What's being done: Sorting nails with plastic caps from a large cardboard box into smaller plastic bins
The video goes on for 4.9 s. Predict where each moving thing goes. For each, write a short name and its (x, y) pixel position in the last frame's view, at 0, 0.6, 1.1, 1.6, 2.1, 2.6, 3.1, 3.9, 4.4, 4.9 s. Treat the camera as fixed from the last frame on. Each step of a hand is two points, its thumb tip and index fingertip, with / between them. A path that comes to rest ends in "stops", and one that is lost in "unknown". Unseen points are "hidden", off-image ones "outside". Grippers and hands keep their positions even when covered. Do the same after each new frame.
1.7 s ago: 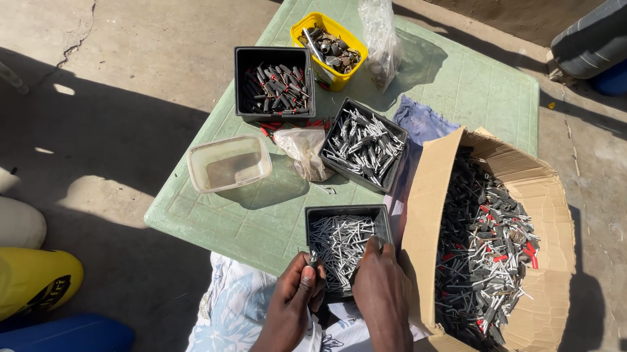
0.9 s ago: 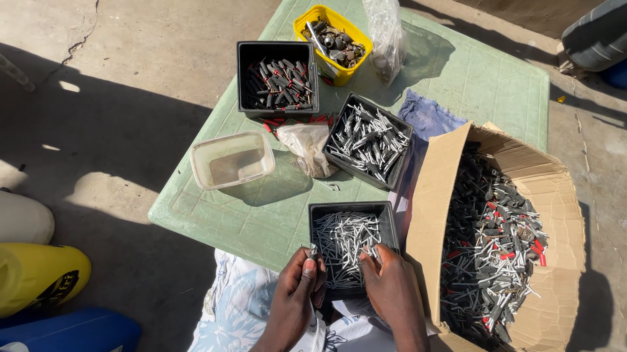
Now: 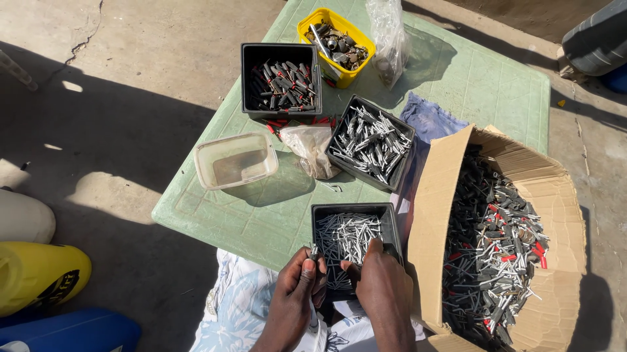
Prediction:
bunch of black-capped nails: (313, 251) (310, 253) (308, 250) (303, 249) (306, 246) (307, 247) (303, 247) (309, 252) (336, 261) (343, 265)
thin silver nail: (381, 258) (381, 260) (380, 261) (363, 263) (381, 257) (378, 258) (374, 260) (384, 283) (347, 294) (351, 295)
left hand: (311, 258)/(320, 279) (306, 258)/(318, 277) (306, 255)/(317, 273) (299, 253)/(307, 275) (302, 251)/(307, 273) (303, 253)/(310, 273) (302, 251)/(310, 272) (303, 247)/(324, 255) (332, 260)/(349, 268) (342, 264)/(351, 272)
right hand: (355, 264)/(374, 254) (355, 261)/(370, 244) (362, 255)/(383, 270) (359, 273)/(363, 264) (372, 259)/(369, 262) (350, 269)/(372, 252) (366, 261)/(369, 263) (361, 271)/(359, 273) (352, 305)/(350, 312) (357, 302)/(355, 307)

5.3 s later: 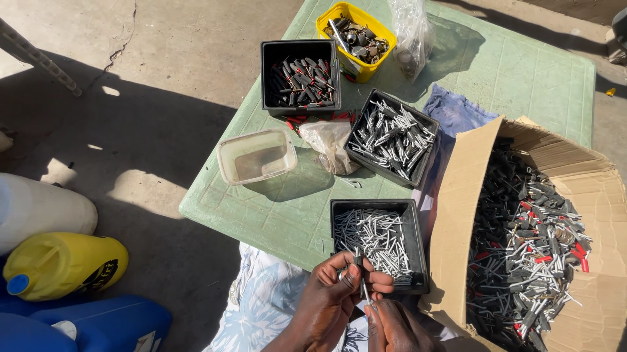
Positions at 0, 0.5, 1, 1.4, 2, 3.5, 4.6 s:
bunch of black-capped nails: (359, 262) (355, 264) (359, 260) (362, 266) (370, 277) (293, 250) (291, 244)
left hand: (359, 266)/(366, 273) (358, 268)/(369, 275) (367, 266)/(369, 268) (369, 270)/(372, 276) (378, 286)/(381, 288) (297, 253)/(304, 268) (293, 247)/(301, 261)
right hand: (374, 302)/(371, 313) (369, 298)/(367, 302) (368, 292)/(374, 297) (375, 302)/(374, 305) (378, 300)/(379, 302) (368, 272)/(364, 249) (373, 271)/(381, 246)

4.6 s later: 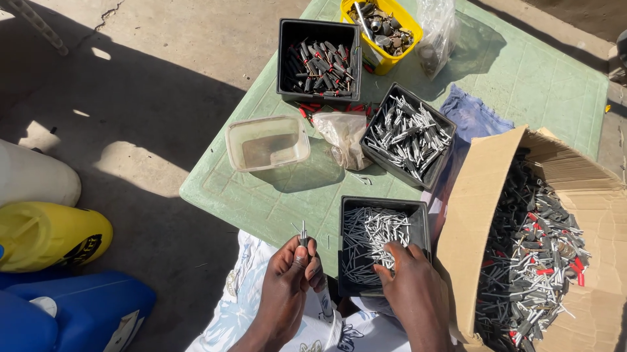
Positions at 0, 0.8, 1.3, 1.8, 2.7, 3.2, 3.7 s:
bunch of black-capped nails: (304, 239) (304, 242) (304, 239) (296, 237) (298, 240) (305, 246) (323, 259)
left hand: (307, 242)/(314, 257) (307, 244)/(316, 259) (305, 243)/(314, 257) (297, 240)/(307, 256) (300, 243)/(309, 257) (308, 249)/(318, 262) (323, 271)/(331, 277)
right hand: (379, 269)/(389, 245) (398, 253)/(402, 242) (376, 278)/(392, 233) (384, 255)/(391, 232) (413, 244)/(404, 233) (399, 291)/(381, 269) (607, 316)/(586, 291)

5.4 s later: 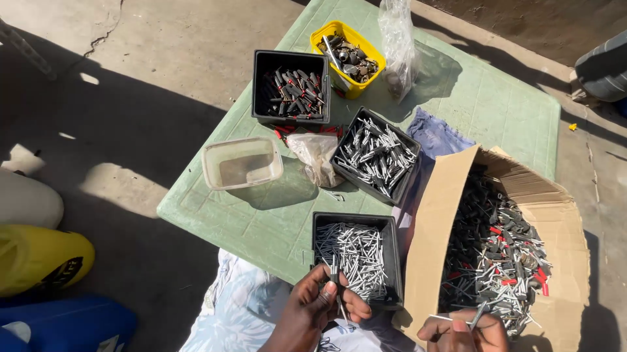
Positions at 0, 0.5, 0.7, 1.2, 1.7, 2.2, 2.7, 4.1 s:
bunch of black-capped nails: (334, 275) (343, 294) (342, 295) (341, 292) (337, 292) (340, 292) (342, 292) (344, 298)
nail with dark plastic cap: (478, 316) outside outside (373, 344) (367, 333) (352, 327) (360, 333) hidden
left hand: (336, 284)/(342, 287) (345, 302)/(351, 299) (346, 304)/(351, 297) (339, 294)/(336, 293) (339, 296)/(338, 299) (348, 301)/(340, 302) (344, 292)/(347, 299) (343, 301)/(340, 320)
right hand: (460, 324)/(454, 319) (376, 335)/(375, 324) (372, 333)/(372, 323) (368, 340)/(367, 328) (362, 335)/(359, 348) (351, 318)/(350, 317) (345, 314)/(351, 313) (364, 304)/(352, 292)

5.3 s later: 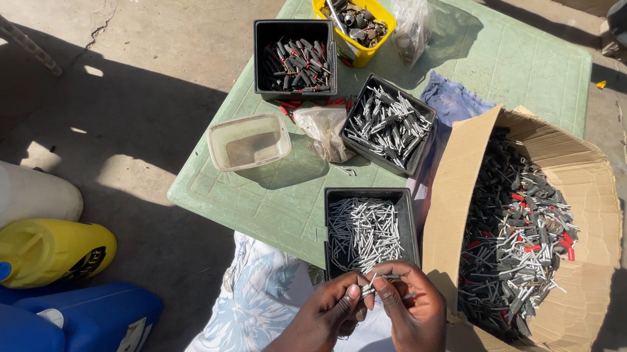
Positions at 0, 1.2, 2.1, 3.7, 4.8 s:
bunch of black-capped nails: (365, 290) (368, 283) (374, 282) (382, 132) hidden
nail with dark plastic cap: (408, 295) (417, 300) (423, 310) hidden hidden
left hand: (359, 286)/(369, 305) (359, 298)/(353, 296) (370, 291)/(368, 273) (403, 136)/(401, 139) unknown
right hand: (375, 280)/(374, 275) (380, 284)/(380, 287) (389, 288)/(388, 288) unknown

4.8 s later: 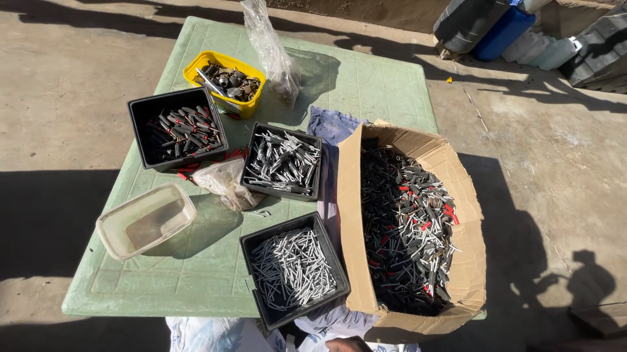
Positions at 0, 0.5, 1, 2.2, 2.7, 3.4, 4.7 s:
nail with dark plastic cap: hidden hidden (433, 267) (437, 246) (427, 249) (414, 253) (476, 305)

